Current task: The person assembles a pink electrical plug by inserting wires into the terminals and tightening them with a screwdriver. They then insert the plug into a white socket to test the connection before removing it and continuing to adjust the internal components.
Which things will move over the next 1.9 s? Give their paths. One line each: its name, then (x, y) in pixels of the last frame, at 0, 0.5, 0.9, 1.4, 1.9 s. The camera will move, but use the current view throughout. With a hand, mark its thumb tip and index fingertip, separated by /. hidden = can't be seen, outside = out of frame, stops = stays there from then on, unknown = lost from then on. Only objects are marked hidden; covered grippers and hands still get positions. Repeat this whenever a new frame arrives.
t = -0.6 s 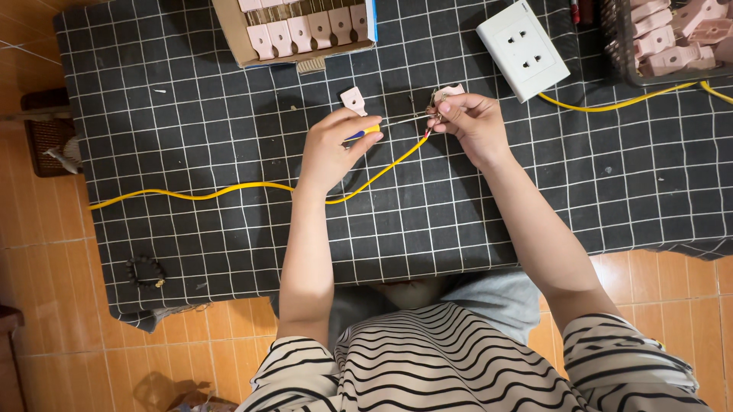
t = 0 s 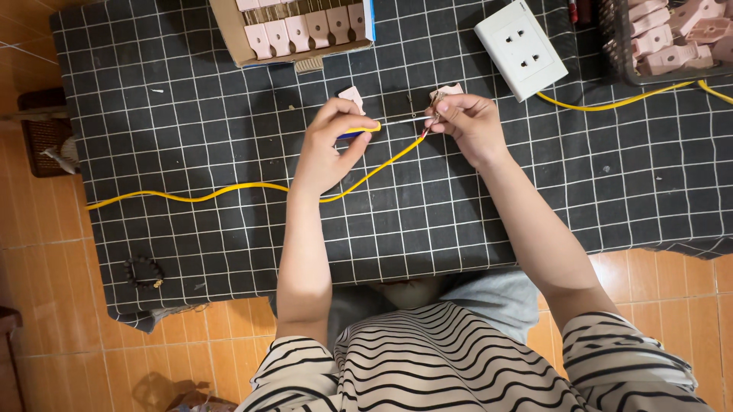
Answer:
left hand: (368, 132)/(377, 125) (367, 131)/(376, 128) (366, 134)/(377, 132) (378, 133)/(378, 107) (380, 128)/(383, 115)

